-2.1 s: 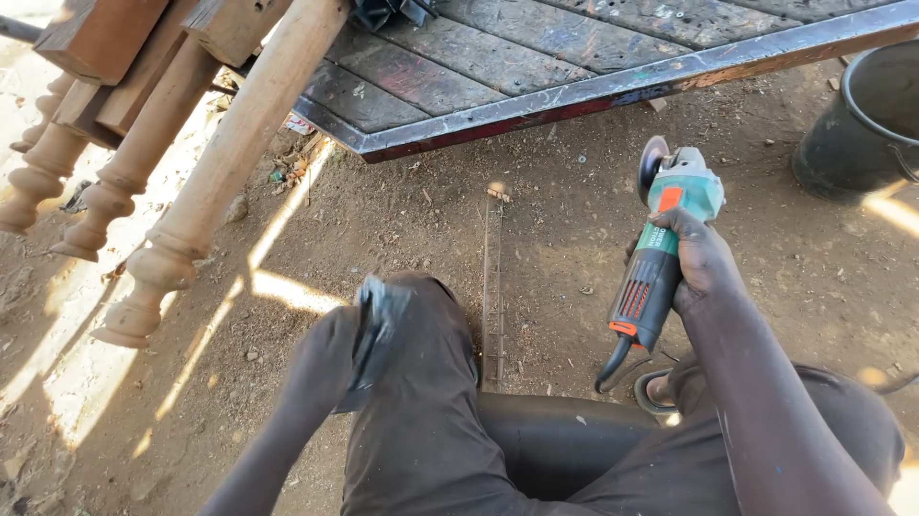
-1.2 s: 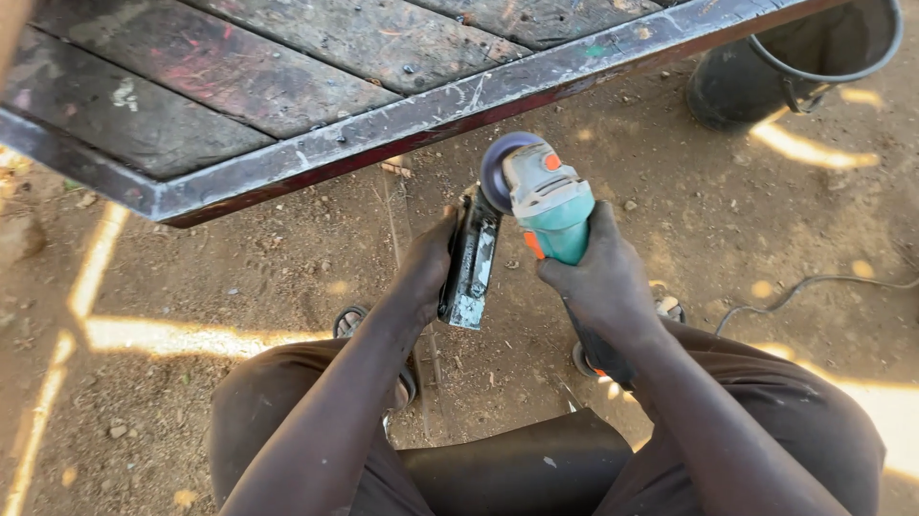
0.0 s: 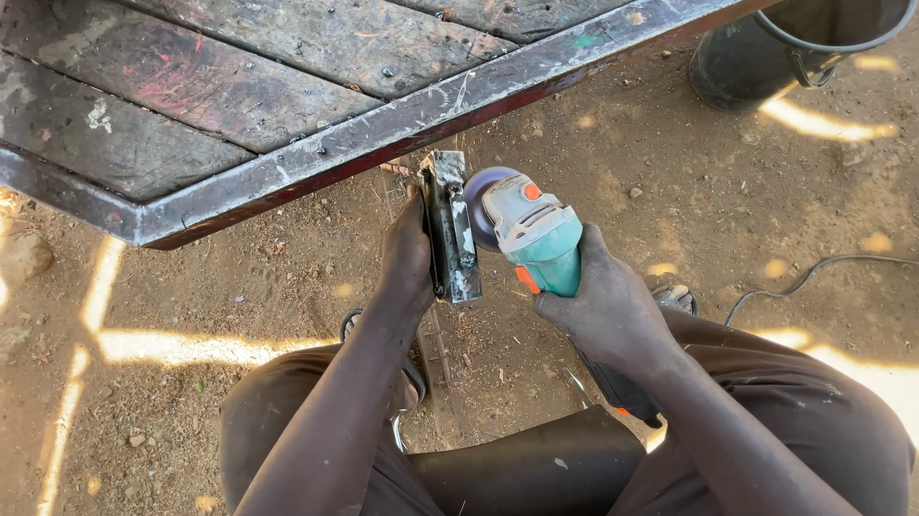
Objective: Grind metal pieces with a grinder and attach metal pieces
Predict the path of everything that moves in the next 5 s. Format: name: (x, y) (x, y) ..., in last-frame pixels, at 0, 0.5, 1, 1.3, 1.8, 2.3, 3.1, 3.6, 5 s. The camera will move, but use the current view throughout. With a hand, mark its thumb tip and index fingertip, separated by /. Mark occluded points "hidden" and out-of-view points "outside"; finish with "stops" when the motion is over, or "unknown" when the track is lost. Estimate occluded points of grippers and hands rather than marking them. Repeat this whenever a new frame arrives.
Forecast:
teal and black angle grinder: (560, 272) (567, 255) (564, 261) (560, 280) (561, 313) (573, 298) (572, 271) (568, 271) (571, 319)
paint-flecked metal angle bracket: (451, 226) (459, 231) (460, 229) (449, 220) (419, 209) (416, 211) (442, 217) (434, 212) (433, 186)
U-shaped metal bolt piece: (461, 226) (469, 233) (468, 228) (456, 219) (432, 196) (424, 191) (457, 206) (447, 194) (454, 174)
left hand: (409, 198)/(441, 208) (426, 197)/(452, 216) (427, 199)/(438, 214) (418, 189)/(440, 196) (383, 169)/(407, 175) (372, 171)/(391, 177) (409, 171)/(427, 191) (395, 163)/(411, 174) (378, 175)/(401, 152)
right hand: (541, 300)/(568, 245) (551, 281)/(582, 228) (546, 289)/(583, 241) (548, 313)/(573, 254) (538, 354)/(552, 272) (551, 339)/(568, 265) (554, 304)/(588, 243) (550, 304)/(582, 244) (543, 305)/(556, 273)

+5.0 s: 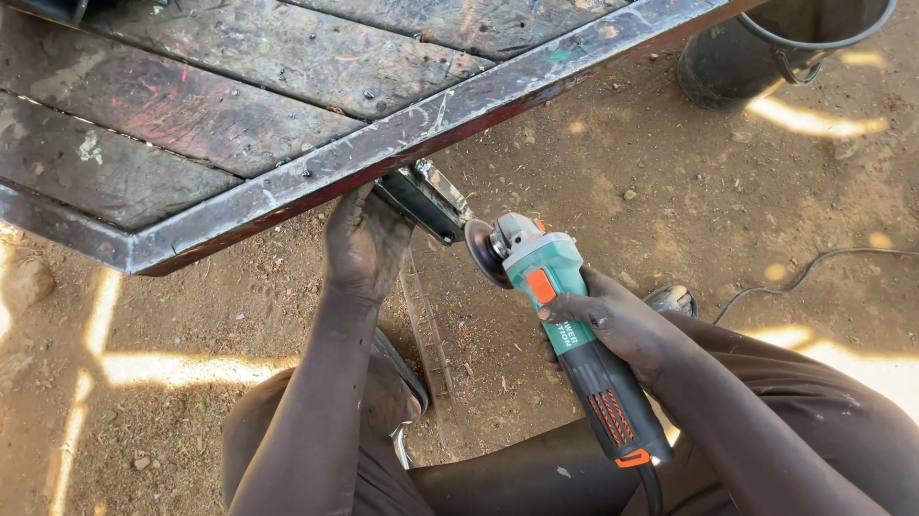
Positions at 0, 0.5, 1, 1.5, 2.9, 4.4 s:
teal and black angle grinder: (566, 327) (564, 331) (562, 325) (567, 317) (597, 292) (575, 343)
paint-flecked metal angle bracket: (424, 201) (423, 210) (448, 192) (460, 197) (453, 198) (432, 277)
U-shaped metal bolt piece: (444, 188) (439, 202) (465, 189) (478, 192) hidden hidden
left hand: (368, 192)/(391, 168) (374, 185)/(385, 181) (405, 197)/(413, 191) (425, 201)/(436, 190) (381, 195)/(414, 183) (414, 234)/(421, 221)
right hand: (537, 314)/(550, 281) (531, 324)/(540, 295) (534, 314)/(541, 285) (535, 309)/(542, 283) (568, 290)/(589, 251) (572, 325)/(527, 320)

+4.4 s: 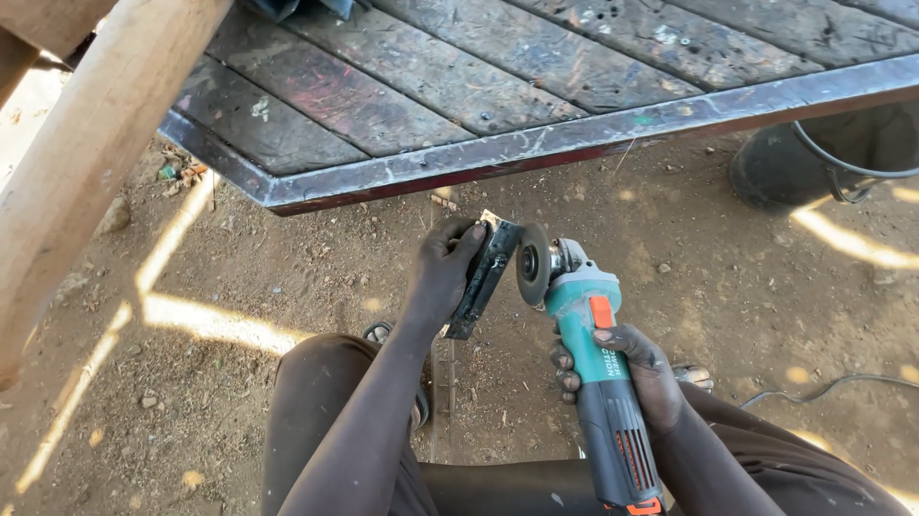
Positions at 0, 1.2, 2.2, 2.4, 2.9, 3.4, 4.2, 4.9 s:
teal and black angle grinder: (597, 358) (619, 356) (584, 380) (582, 381) (587, 377) (600, 376) (606, 367) (603, 359)
paint-flecked metal angle bracket: (482, 274) (449, 294) (459, 280) (460, 284) (463, 274) (473, 274) (480, 264) (449, 238)
U-shaped metal bolt piece: hidden hidden (463, 252) (465, 257) (464, 242) (475, 243) (487, 363) (487, 363)
left hand: (479, 232)/(484, 226) (453, 309)/(447, 296) (453, 296)/(459, 284) (459, 294)/(466, 281) (463, 283)/(468, 268) (437, 280)/(476, 275) (467, 279)/(482, 258) (450, 240)/(443, 217)
right hand: (598, 340)/(557, 330) (613, 337)/(584, 343) (565, 368)/(559, 346) (561, 371)/(560, 349) (566, 368)/(568, 346) (582, 360)/(575, 344) (594, 349)/(587, 343) (578, 341)/(587, 323)

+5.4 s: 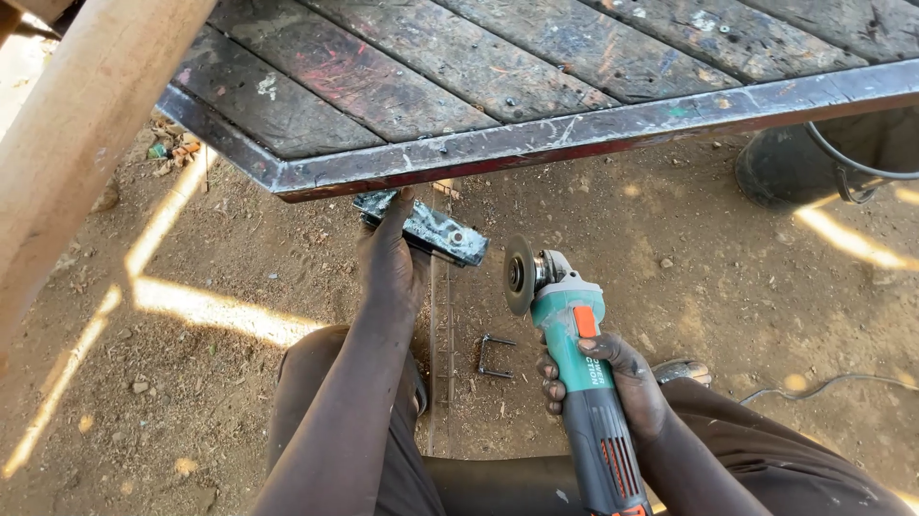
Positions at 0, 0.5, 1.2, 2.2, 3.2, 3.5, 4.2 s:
teal and black angle grinder: (586, 370) (582, 369) (586, 368) (562, 374) (558, 375) (550, 383) (552, 382)
left hand: (418, 197)/(405, 198) (424, 195)/(409, 185) (426, 193)/(416, 188) (407, 189)/(417, 200) (347, 201)/(361, 204) (353, 213)/(372, 207) (361, 207)/(384, 203)
right hand: (584, 347)/(539, 339) (585, 348)/(542, 347) (591, 349)/(541, 343) (547, 371)/(551, 341) (540, 374)/(543, 343) (532, 389)/(535, 343) (529, 390)/(539, 343)

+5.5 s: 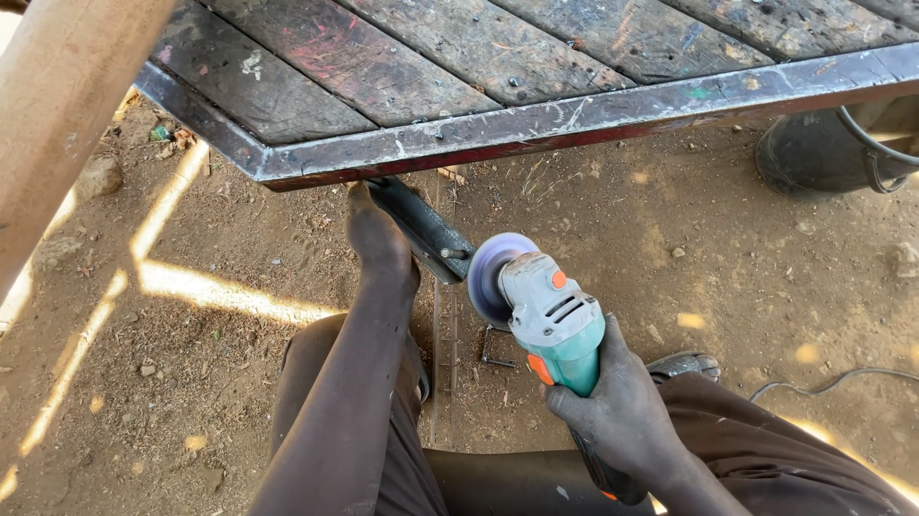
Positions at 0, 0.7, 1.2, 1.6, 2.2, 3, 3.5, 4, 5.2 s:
teal and black angle grinder: (572, 361) (558, 384) (568, 384) (624, 357) (605, 333) (638, 347) (659, 346) (674, 341) (674, 286)
paint-flecked metal angle bracket: (422, 229) (411, 225) (418, 225) (450, 252) (502, 252) (482, 303) (390, 8) (372, 43) (372, 43)
U-shaped metal bolt piece: (492, 347) (492, 347) (492, 347) (492, 347) (492, 347) (492, 347) (492, 347) (492, 347) (515, 321)
left hand: (362, 189)/(395, 182) (346, 194)/(380, 183) (348, 190)/(380, 176) (416, 175)/(476, 229) (491, 217)/(496, 249) (501, 237)/(517, 273) (477, 62)/outside (509, 322)/(494, 319) (500, 316)/(496, 312)
right hand: (552, 391)/(571, 328) (537, 401)/(539, 338) (551, 393)/(544, 354) (599, 343)/(615, 318) (578, 347)/(611, 312) (626, 317)/(618, 321) (657, 314)/(636, 318) (669, 307)/(655, 310) (682, 258)/(633, 298)

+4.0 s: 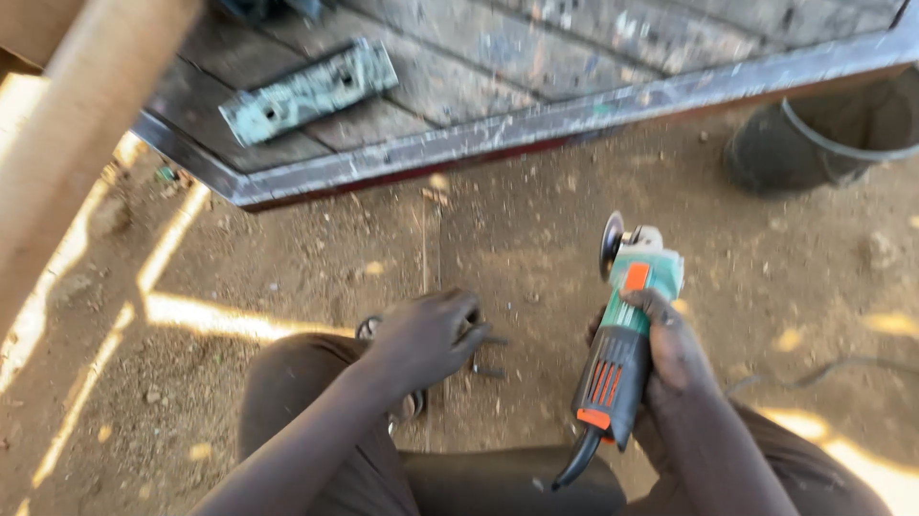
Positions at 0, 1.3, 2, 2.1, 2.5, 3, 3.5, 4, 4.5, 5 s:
teal and black angle grinder: (627, 330) (631, 282) (630, 308) (624, 309) (617, 300) (605, 309) stops
paint-flecked metal angle bracket: (309, 92) (309, 92) (309, 92) (309, 92) (309, 92) (309, 92) (309, 92) (341, 89) (341, 92) (322, 94)
U-shaped metal bolt piece: (484, 357) (508, 330) (378, 172) (278, 51) (300, 76) (319, 79) (320, 79) (332, 94) (344, 109) hidden
left hand: (475, 321)/(463, 319) (492, 327)/(490, 324) (313, 132)/(309, 175) (282, 56)/(280, 105) (292, 56)/(288, 90) (320, 63)/(320, 64) (325, 63)/(320, 72) (354, 138)/(309, 44) (350, 165)/(315, 44) (251, 128)/(258, 70)
right hand: (618, 298)/(612, 304) (637, 256)/(597, 296) (638, 257)/(624, 259) (634, 259)/(619, 272) (623, 250)/(607, 261) (611, 256)/(602, 267) (611, 257)/(598, 272) stops

